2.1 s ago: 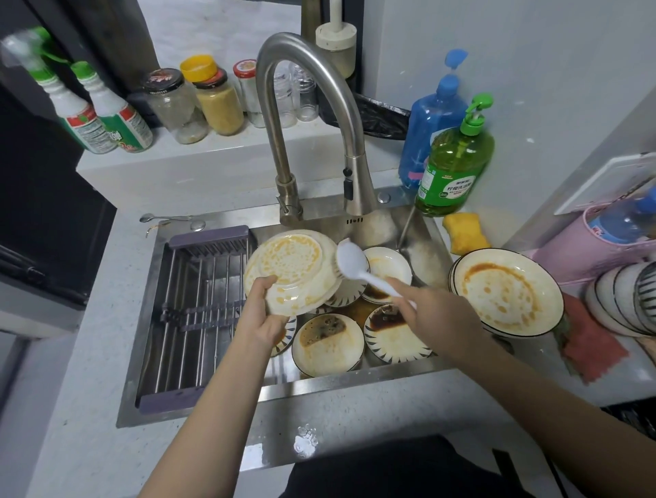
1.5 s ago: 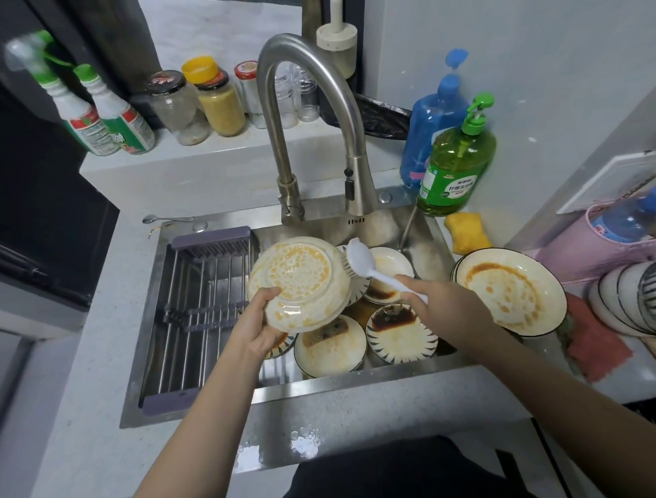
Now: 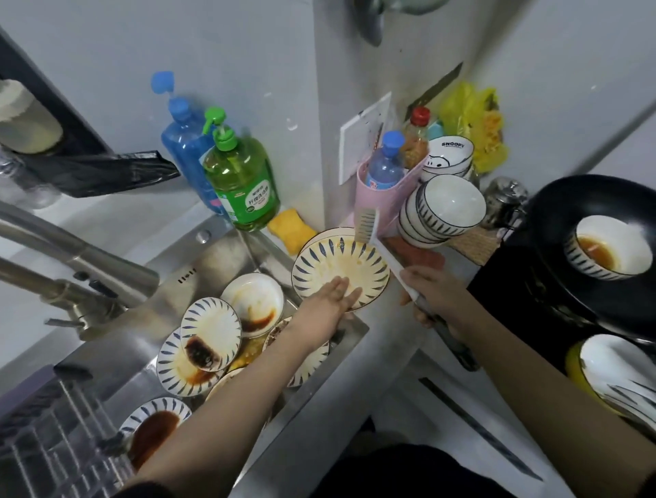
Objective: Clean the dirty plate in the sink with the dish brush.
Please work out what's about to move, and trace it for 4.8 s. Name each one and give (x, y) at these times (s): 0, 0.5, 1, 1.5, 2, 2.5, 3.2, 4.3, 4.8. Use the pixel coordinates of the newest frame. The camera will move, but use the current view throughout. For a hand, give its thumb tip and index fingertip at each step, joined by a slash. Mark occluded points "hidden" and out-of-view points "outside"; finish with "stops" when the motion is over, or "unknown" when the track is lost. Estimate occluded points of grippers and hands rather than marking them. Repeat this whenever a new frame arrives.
white dish brush: (407, 282) (396, 281) (313, 314) (275, 352) (265, 342) (269, 334) (265, 357) (219, 386) (228, 353)
blue-striped plate: (210, 333) (210, 333) (210, 333) (210, 333) (202, 329) (207, 339) (175, 406) (182, 400) (171, 403)
left hand: (349, 305)/(361, 276) (361, 304)/(359, 273) (268, 326)/(264, 309) (216, 385)/(223, 386) (234, 350)/(242, 350) (236, 354)/(240, 354) (151, 421)/(161, 426) (110, 432)/(158, 405) (90, 435)/(140, 407)
right hand: (401, 269)/(394, 277) (389, 266)/(379, 274) (303, 302)/(299, 307) (263, 344)/(263, 351) (255, 334)/(254, 339) (261, 327)/(257, 334) (249, 352)/(249, 359) (213, 378)/(182, 390) (223, 351)/(203, 359)

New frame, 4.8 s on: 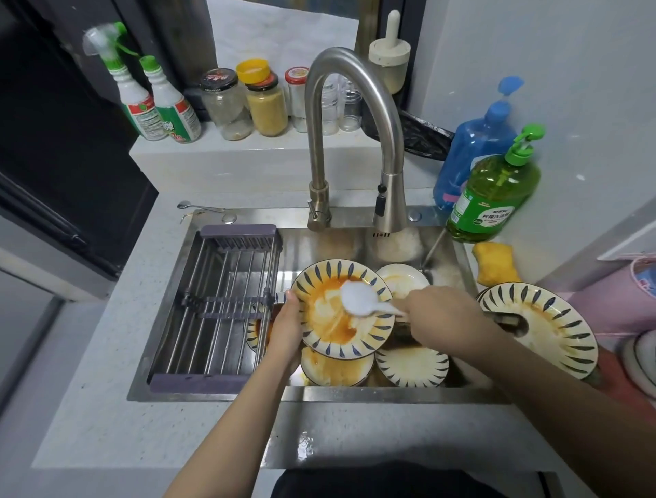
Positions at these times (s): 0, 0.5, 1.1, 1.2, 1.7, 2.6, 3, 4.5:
white dish brush: (410, 312) (395, 306) (417, 313) (406, 311) (400, 325) (400, 289) (390, 294) (372, 313)
blue-striped plate: (342, 309) (352, 308) (337, 295) (338, 299) (338, 294) (354, 310) (345, 305) (352, 291)
left hand: (292, 285)/(316, 294) (298, 278)/(319, 285) (295, 259)/(311, 271) (294, 268)/(312, 275) (289, 273)/(305, 275) (305, 278)/(327, 297) (314, 283)/(321, 292) (291, 264)/(323, 283)
right hand: (411, 308)/(387, 300) (404, 301)/(370, 286) (409, 305)/(377, 303) (408, 303)/(375, 294) (402, 316)/(377, 314) (401, 290)/(367, 273) (399, 295)/(365, 266) (366, 304)/(345, 291)

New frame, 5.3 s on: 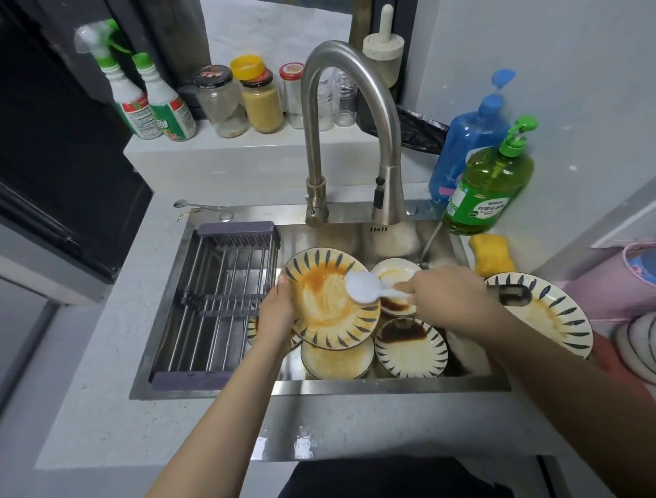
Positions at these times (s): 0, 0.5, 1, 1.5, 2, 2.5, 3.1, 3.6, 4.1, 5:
white dish brush: (420, 294) (393, 291) (406, 285) (411, 292) (405, 305) (411, 301) (406, 307) (420, 283) (407, 300) (396, 310)
blue-striped plate: (331, 298) (345, 309) (340, 295) (325, 283) (344, 316) (356, 306) (345, 307) (346, 301) (337, 309) (339, 292)
left hand: (282, 269)/(300, 281) (293, 271)/(316, 294) (290, 270)/(316, 287) (280, 269)/(301, 279) (299, 292)/(320, 313) (355, 347)/(363, 312) (352, 317)/(346, 303) (354, 315)/(347, 301) (343, 324)/(341, 312) (334, 291)/(340, 283)
right hand: (411, 289)/(389, 286) (388, 286)/(362, 267) (408, 279)/(376, 260) (404, 285)/(390, 283) (382, 306)/(387, 311) (387, 295)/(387, 297) (399, 300)/(379, 277) (415, 278)/(397, 261) (395, 290)/(377, 279) (394, 303)/(376, 278)

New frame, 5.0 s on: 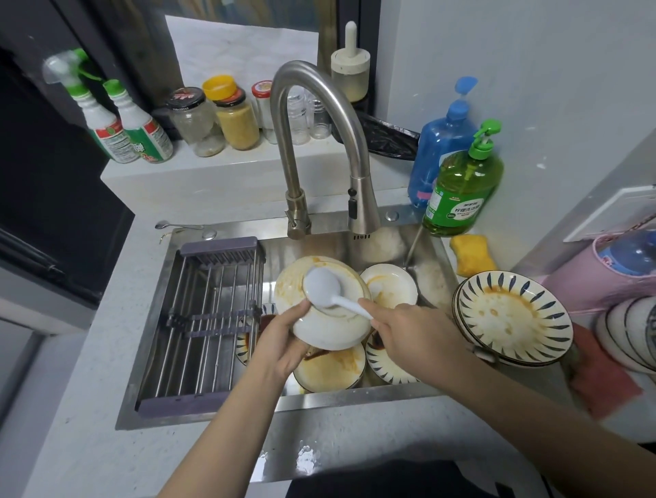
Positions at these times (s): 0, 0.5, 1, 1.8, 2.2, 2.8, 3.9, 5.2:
white dish brush: (377, 317) (415, 297) (407, 305) (415, 294) (401, 292) (403, 295) (404, 312) (391, 328)
blue-striped plate: (322, 303) (334, 313) (320, 306) (317, 315) (311, 310) (305, 316) (282, 302) (291, 288)
left hand: (316, 303)/(323, 294) (319, 298)/(327, 301) (316, 315)/(321, 305) (309, 334)/(316, 321) (309, 336)/(313, 316) (292, 330)/(301, 313) (259, 303)/(272, 289) (289, 291)/(293, 286)
right hand: (375, 311)/(356, 287) (410, 291)/(386, 280) (397, 296)/(371, 286) (402, 287)/(385, 283) (389, 285)/(372, 280) (391, 290)/(373, 283) (392, 306)/(369, 293) (381, 319)/(365, 293)

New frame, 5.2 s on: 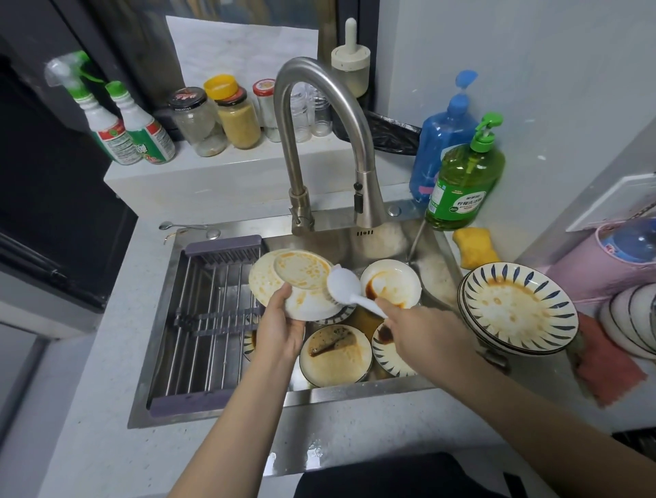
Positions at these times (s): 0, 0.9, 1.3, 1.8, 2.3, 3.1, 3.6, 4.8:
white dish brush: (398, 319) (392, 332) (418, 323) (415, 337) (514, 334) (616, 360) (610, 361) (417, 328)
blue-striped plate: (297, 283) (307, 287) (304, 284) (318, 283) (376, 287) (510, 302) (516, 304) (522, 306)
left hand: (295, 287)/(299, 282) (295, 286)/(303, 283) (292, 284)/(297, 279) (307, 280)/(312, 276) (380, 288)/(378, 295) (495, 329)/(527, 313) (530, 346)/(540, 321) (377, 319)/(377, 320)
right hand: (388, 310)/(372, 286) (384, 348)/(365, 311) (409, 314)/(396, 287) (408, 340)/(391, 309) (500, 322)/(486, 313) (614, 345)/(587, 339) (604, 342)/(585, 337) (415, 319)/(406, 321)

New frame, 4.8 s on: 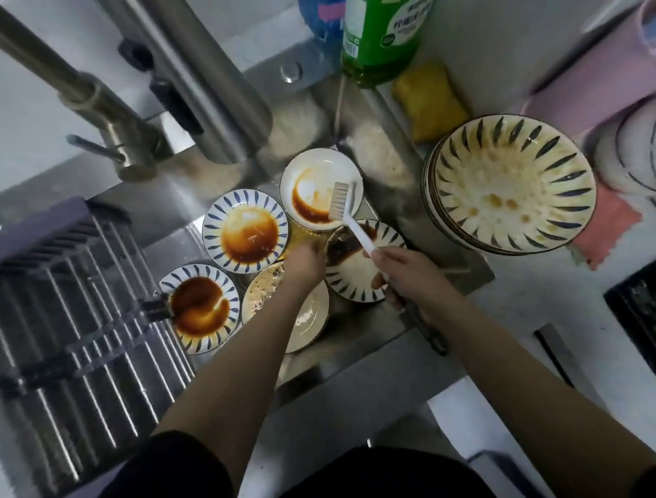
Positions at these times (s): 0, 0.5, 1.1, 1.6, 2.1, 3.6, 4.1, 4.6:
white dish brush: (379, 260) (386, 248) (373, 241) (368, 235) (357, 252) (338, 271) (325, 311) (368, 310)
blue-striped plate: (363, 261) (363, 262) (358, 264) (341, 248) (284, 245) (218, 322) (225, 332) (193, 329)
left hand: (322, 248)/(322, 245) (326, 254)/(328, 248) (317, 252)/(324, 244) (301, 240)/(305, 234) (241, 252)/(235, 245) (108, 335)/(165, 303) (107, 338)/(153, 310) (79, 340)/(121, 306)
right hand: (374, 250)/(362, 252) (381, 236)/(371, 235) (367, 228)/(357, 226) (361, 225)/(354, 224) (347, 239)/(338, 244) (330, 274)/(296, 274) (314, 305)/(271, 303) (342, 313)/(309, 310)

